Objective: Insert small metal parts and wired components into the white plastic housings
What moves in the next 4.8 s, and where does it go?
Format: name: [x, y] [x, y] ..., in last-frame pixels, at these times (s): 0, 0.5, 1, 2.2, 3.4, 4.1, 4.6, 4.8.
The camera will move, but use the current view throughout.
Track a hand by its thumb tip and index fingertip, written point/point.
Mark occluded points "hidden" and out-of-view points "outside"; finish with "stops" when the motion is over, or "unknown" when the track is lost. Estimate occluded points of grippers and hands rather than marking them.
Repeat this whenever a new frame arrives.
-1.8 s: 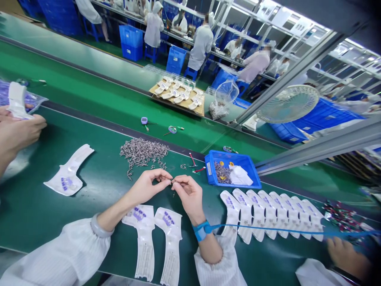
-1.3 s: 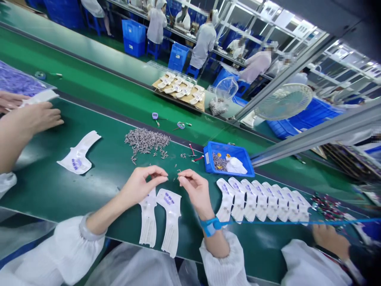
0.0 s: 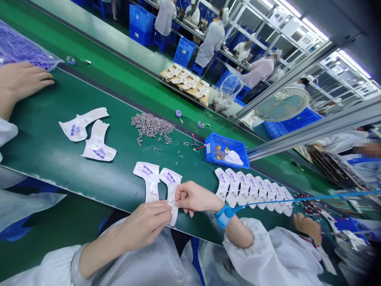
white plastic housing with purple buttons: [173, 188] [173, 188] [173, 188] [173, 188] [173, 188] [179, 182] [176, 189] [176, 189]
small metal spring contact: hidden hidden hidden hidden hidden [177, 150] [164, 161] [163, 170]
right hand: [178, 206]/[178, 205] [176, 202]/[180, 199] [179, 166]/[178, 167] [188, 183]/[184, 186] [168, 194]/[171, 197] [181, 149]/[176, 150] [165, 162]/[164, 163] [166, 169]/[164, 170]

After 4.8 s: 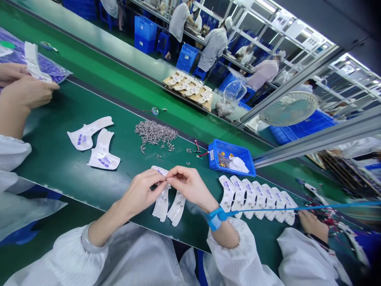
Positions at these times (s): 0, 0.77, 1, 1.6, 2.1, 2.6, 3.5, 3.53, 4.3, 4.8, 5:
white plastic housing with purple buttons: [162, 198] [162, 198] [162, 198] [162, 198] [162, 198] [162, 198] [187, 205] [189, 204] [211, 201] [219, 198] [219, 192]
white plastic housing with purple buttons: [178, 201] [178, 201] [178, 201] [178, 201] [178, 201] [178, 201] [203, 201] [205, 202] [234, 199] [237, 194] [246, 193]
white plastic housing with purple buttons: [102, 153] [102, 153] [102, 153] [102, 153] [102, 153] [102, 153] [102, 153] [102, 153] [102, 153] [102, 153] [129, 163]
white plastic housing with purple buttons: [87, 133] [87, 133] [87, 133] [87, 133] [87, 133] [87, 133] [87, 133] [87, 133] [87, 133] [87, 133] [106, 145]
white plastic housing with purple buttons: [35, 64] [35, 64] [35, 64] [35, 64] [35, 64] [35, 64] [35, 64] [35, 64] [35, 64] [35, 64] [88, 138]
small metal spring contact: [166, 179] [161, 190] [163, 195] [162, 195] [162, 197] [161, 196] [182, 210] [182, 210] hidden hidden hidden
left hand: [167, 180]/[168, 185] [158, 190]/[156, 199] [158, 200]/[160, 195] [157, 205]/[161, 197] [159, 199]/[162, 197] [161, 198]/[163, 199] [177, 219]/[181, 210] [179, 219]/[183, 211] [203, 215]/[211, 206] [183, 169]/[186, 158] [135, 138]/[121, 123]
right hand: [168, 179]/[166, 180] [165, 193]/[161, 195] [165, 196]/[164, 199] [164, 197]/[165, 197] [165, 197]/[165, 197] [163, 196]/[165, 197] [206, 224]/[204, 215] [209, 223]/[206, 214] [231, 213]/[226, 206] [229, 207]/[225, 199] [213, 198]/[209, 191]

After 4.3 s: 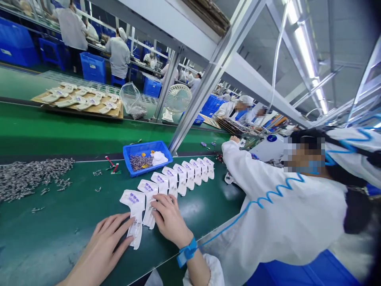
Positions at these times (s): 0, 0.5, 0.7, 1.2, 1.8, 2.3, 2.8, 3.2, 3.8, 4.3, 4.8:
white plastic housing with purple buttons: [136, 212] [141, 204] [130, 202] [141, 196] stops
white plastic housing with purple buttons: [150, 197] [153, 190] [155, 186] stops
white plastic housing with purple buttons: outside outside outside outside [105, 240] [111, 238] stops
white plastic housing with purple buttons: outside outside outside outside [81, 253] [77, 241] stops
white plastic housing with purple buttons: outside outside outside outside [38, 276] [21, 247] stops
small green circuit board with red wires: [114, 169] [114, 169] [114, 169] [114, 169] [114, 170] [101, 212] [139, 215] [158, 183] [155, 181] stops
left hand: [130, 234]/[137, 218] [66, 209]/[69, 191] outside outside outside/[88, 282] [87, 221]/[100, 211] [135, 211]/[137, 213] [155, 209]/[158, 206] [153, 211]/[159, 206] [153, 212]/[159, 206] [149, 204]/[150, 204]
right hand: [155, 210]/[149, 207] [151, 207]/[147, 200] [122, 214]/[116, 210] [72, 242]/[59, 245] [112, 179]/[107, 171] [112, 206]/[103, 209] [148, 207]/[148, 214] [161, 181]/[161, 187] stops

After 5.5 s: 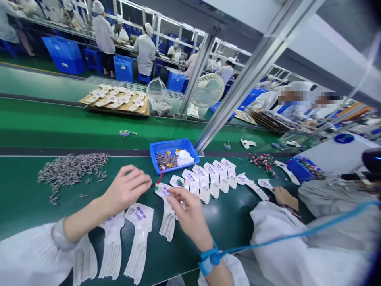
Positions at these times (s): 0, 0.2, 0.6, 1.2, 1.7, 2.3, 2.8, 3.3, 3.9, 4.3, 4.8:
small green circuit board with red wires: [159, 181] [173, 197] [198, 178] [191, 177] [192, 176] [188, 177] stops
small metal spring contact: hidden hidden hidden hidden hidden hidden [125, 181] [120, 195] [106, 206] [106, 202] [109, 204]
left hand: [146, 183]/[149, 187] [161, 204]/[165, 207] [188, 205]/[188, 200] [195, 204]/[193, 197] [195, 205]/[193, 196] [111, 203]/[117, 204] [117, 193]/[124, 186] [118, 197]/[116, 198] [106, 207]/[109, 204] [104, 201]/[109, 203] [102, 207]/[107, 210]
right hand: [170, 196]/[168, 196] [171, 202]/[171, 208] [202, 179]/[201, 185] [196, 177]/[195, 181] [196, 177]/[194, 181] [156, 218]/[152, 224] [131, 185]/[126, 187] [123, 196]/[120, 198] [102, 208]/[110, 205] [105, 201]/[108, 202] [107, 204]/[115, 199]

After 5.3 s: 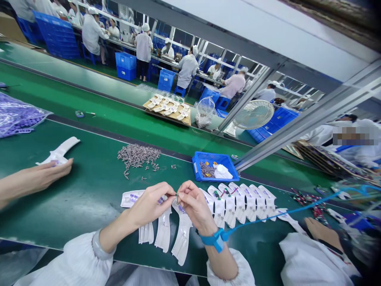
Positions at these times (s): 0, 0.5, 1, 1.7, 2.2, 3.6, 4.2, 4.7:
small metal spring contact: [177, 195] [176, 197] [177, 187] [195, 224] [178, 218] hidden hidden hidden
left hand: [174, 196]/[174, 199] [171, 197]/[175, 205] [167, 212]/[166, 220] [168, 219]/[169, 216] [165, 225]/[164, 226] [163, 223]/[166, 229] [144, 219]/[147, 220] [158, 220]/[159, 227]
right hand: [178, 193]/[182, 192] [177, 196]/[183, 195] [177, 189]/[179, 185] [199, 214]/[198, 216] [185, 214]/[181, 218] [166, 196]/[165, 200] [158, 180]/[154, 181] [180, 194]/[177, 195]

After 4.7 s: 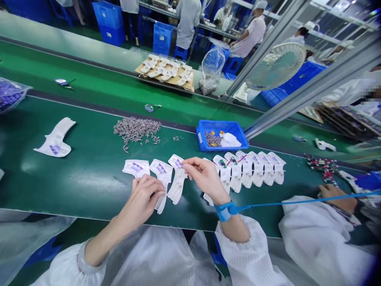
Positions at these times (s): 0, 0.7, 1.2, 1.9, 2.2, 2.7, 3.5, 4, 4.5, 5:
left hand: [163, 190]/[165, 195] [164, 190]/[166, 198] [162, 189]/[165, 192] [175, 202]/[180, 200] [175, 202]/[180, 200] [176, 202]/[180, 201] [137, 148]/[144, 148] [132, 149]/[139, 151] [135, 146]/[138, 147] [143, 174]/[145, 175]
right hand: [184, 164]/[181, 166] [191, 177]/[187, 177] [183, 181]/[183, 185] [178, 181]/[180, 185] [177, 181]/[179, 186] [178, 182]/[179, 183] [166, 140]/[163, 141] [172, 136]/[166, 136] [170, 139]/[166, 141] [173, 139]/[171, 144]

